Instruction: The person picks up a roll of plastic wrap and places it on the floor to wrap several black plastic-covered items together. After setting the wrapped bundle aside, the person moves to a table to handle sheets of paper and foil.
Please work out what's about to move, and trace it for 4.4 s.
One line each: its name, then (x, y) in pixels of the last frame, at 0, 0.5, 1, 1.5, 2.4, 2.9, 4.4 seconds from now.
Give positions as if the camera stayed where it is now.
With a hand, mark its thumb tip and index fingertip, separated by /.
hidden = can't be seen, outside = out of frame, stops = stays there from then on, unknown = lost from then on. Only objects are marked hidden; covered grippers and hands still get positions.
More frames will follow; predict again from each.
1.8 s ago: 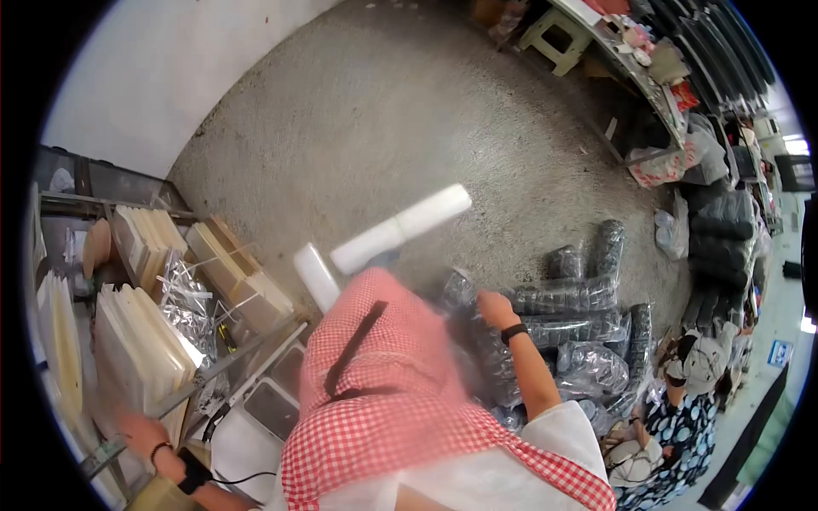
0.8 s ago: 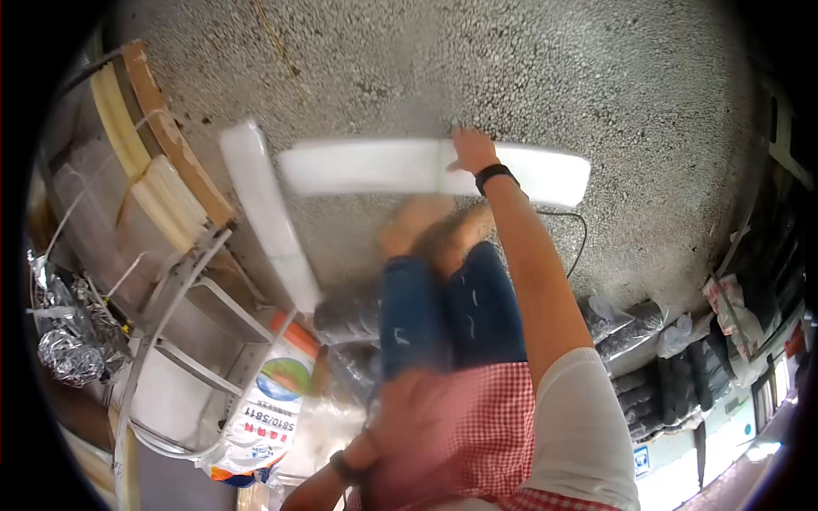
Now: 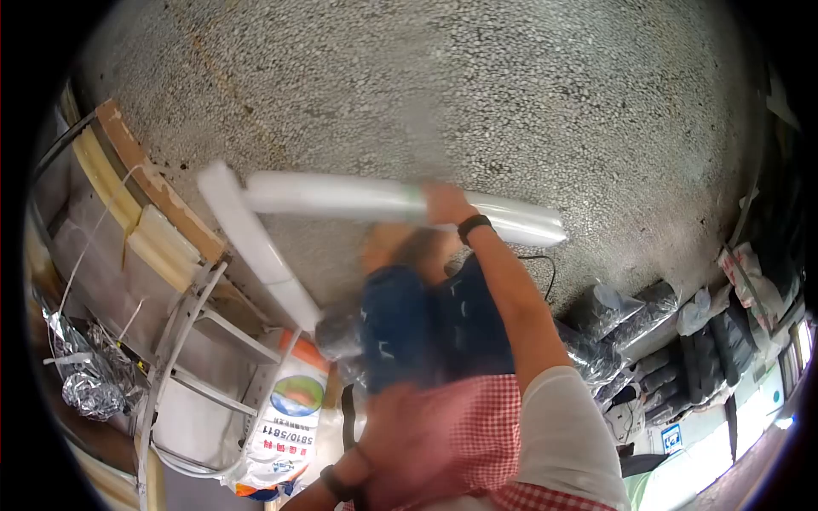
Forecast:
white plastic roll with green tie: (409, 201) (482, 269) (758, 435) hidden hidden hidden hidden
left hand: (430, 437)/(428, 401) (430, 446)/(431, 414) (674, 476)/(686, 430) unknown
right hand: (430, 209)/(427, 192) (527, 303)/(519, 288) unknown

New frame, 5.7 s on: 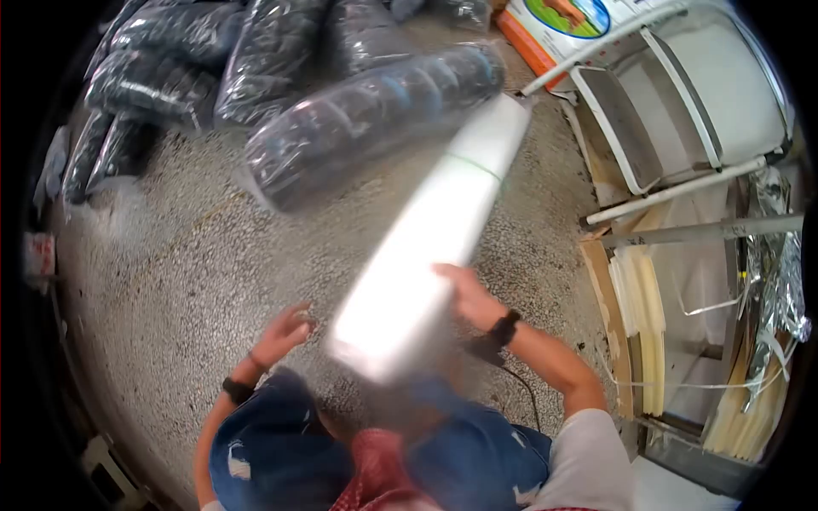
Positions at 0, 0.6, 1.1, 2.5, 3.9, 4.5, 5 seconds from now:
bundle of translucent plastic bags: (435, 230) (220, 334) (177, 353) (181, 361) (208, 394) (194, 396) (186, 380)
green string tie: (474, 166) (176, 345) (150, 370) (170, 316) hidden hidden hidden
left hand: (299, 328)/(304, 313) (153, 413)/(137, 394) (200, 381)/(171, 352) (195, 392)/(179, 371) (222, 416)/(197, 422) (196, 423)/(200, 421) (198, 375)/(191, 383)
right hand: (436, 272)/(425, 263) (275, 352)/(271, 339) (192, 315)/(194, 310) (138, 365)/(134, 364) (217, 364)/(202, 358) (226, 380)/(189, 373) (163, 342)/(159, 338)

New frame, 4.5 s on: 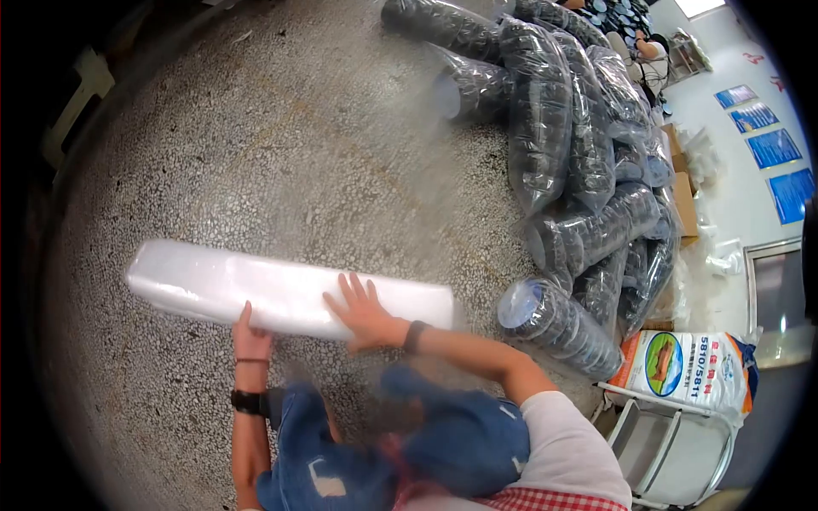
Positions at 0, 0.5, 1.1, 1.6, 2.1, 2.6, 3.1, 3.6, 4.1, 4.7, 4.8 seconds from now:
bundle of translucent plastic bags: (291, 298) (277, 261) (285, 252) (271, 255) (260, 255) (267, 259) (267, 265) (264, 266) (265, 267) (218, 300) (228, 297)
left hand: (246, 303)/(251, 306) (316, 291)/(286, 275) (285, 311)/(272, 313) (214, 292)/(211, 289) (259, 266)/(229, 264) (244, 288)/(223, 277) (228, 312)/(222, 296) (214, 297)/(214, 293) (224, 306)/(219, 302) (150, 378)/(150, 373) (164, 383)/(162, 381)
right hand: (353, 343)/(330, 291) (362, 254)/(346, 233) (383, 230)/(367, 212) (373, 237)/(370, 227) (313, 295)/(320, 268) (270, 354)/(257, 330) (307, 259)/(327, 238) (249, 373)/(239, 349) (346, 227)/(351, 216) (345, 239)/(357, 210) (326, 246)/(322, 222)

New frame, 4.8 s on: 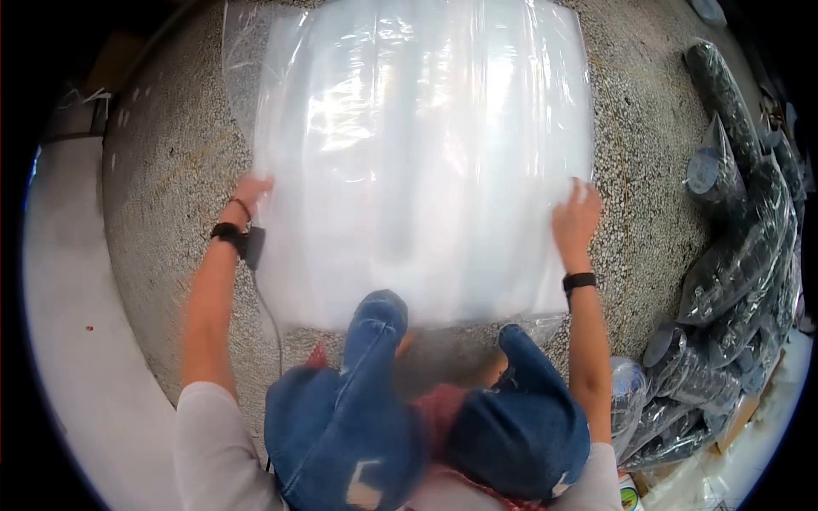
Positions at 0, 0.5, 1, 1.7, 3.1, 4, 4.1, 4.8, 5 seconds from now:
bundle of translucent plastic bags: (422, 160) (428, 162) (461, 156) (465, 170) (466, 154) (276, 173) (231, 194) (330, 129) (380, 132)
plastic-wrapped stack of black items: (626, 399) (626, 399) (626, 399) (626, 399) (626, 399) (626, 399) (626, 399) (615, 415) (606, 408)
left hand: (271, 178)/(269, 175) (301, 165)/(270, 166) (294, 169)/(286, 172) (282, 167)/(273, 172) (315, 157)/(303, 164) (56, 256)/(64, 235) unknown
right hand: (555, 202)/(570, 181) (444, 198)/(442, 189) (660, 239)/(666, 229) (456, 215)/(474, 187) (554, 262)/(562, 227) (573, 287)/(573, 277) (571, 294)/(570, 283) (614, 427)/(637, 413) (625, 425)/(630, 422)

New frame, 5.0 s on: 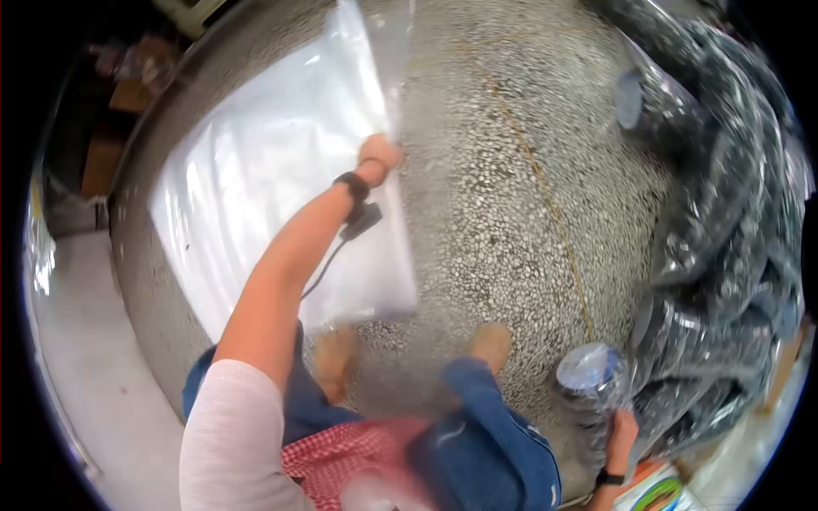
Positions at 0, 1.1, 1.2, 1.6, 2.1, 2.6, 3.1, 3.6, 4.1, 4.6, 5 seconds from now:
bundle of translucent plastic bags: (288, 192) (320, 215) (316, 211) (305, 216) (293, 227) (308, 203) (259, 213) (287, 196) (302, 209) stops
plastic-wrapped stack of black items: (594, 402) (536, 194) stops
single large clear plastic bag: hidden hidden hidden hidden hidden hidden hidden hidden (323, 210) (319, 229) (315, 234)
left hand: (398, 148)/(390, 146) (208, 377)/(200, 347) (200, 428)/(199, 406) (286, 324)/(282, 337) (281, 326)/(293, 319) (246, 316)/(248, 308) (148, 275)/(136, 277) (355, 250)/(339, 217) (385, 248)/(380, 249) (381, 264)/(376, 264) (328, 253)/(328, 257)
right hand: (610, 420)/(615, 417) (452, 225)/(427, 201) (464, 218)/(438, 193) (479, 209)/(508, 191) (429, 209)/(439, 200) (533, 184)/(539, 175) (431, 234)/(448, 223) (405, 232)/(422, 220) (431, 242)/(435, 215) (378, 231)/(383, 231) (383, 245)/(388, 244)

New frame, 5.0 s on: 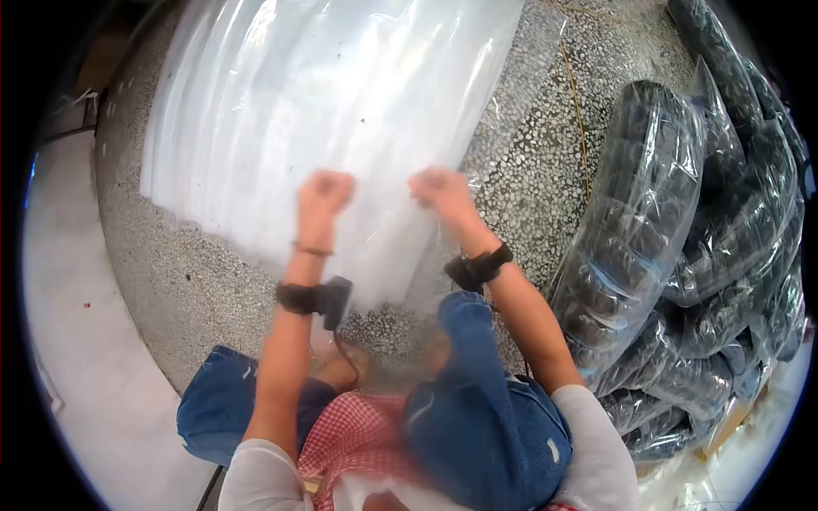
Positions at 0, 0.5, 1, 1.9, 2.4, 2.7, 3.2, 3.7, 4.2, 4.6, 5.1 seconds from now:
plastic-wrapped stack of black items: (629, 227) (629, 227) (637, 251) (399, 232) (285, 201) (285, 155) (315, 97) (231, 127) (269, 217) (231, 178) (258, 159)
single large clear plastic bag: (332, 153) (312, 163) (346, 144) (216, 203) (237, 179) (247, 185) (298, 128) (254, 212) (321, 275) (255, 230) (321, 204)
left hand: (345, 180)/(343, 184) (258, 207)/(281, 172) (354, 242)/(378, 204) (253, 205)/(229, 127) (254, 259)/(243, 260) (248, 273)/(259, 279) (311, 276)/(313, 276) (300, 474)/(310, 474) (292, 145)/(268, 75) (502, 284)/(505, 278) (244, 308)/(209, 290)
right hand: (412, 183)/(415, 183) (344, 203)/(334, 170) (637, 264)/(676, 256) (451, 259)/(452, 246) (247, 184)/(253, 182) (247, 79)/(251, 76) (381, 165)/(393, 162) (198, 297)/(194, 277) (341, 164)/(334, 125) (240, 118)/(301, 70) (336, 304)/(304, 303)

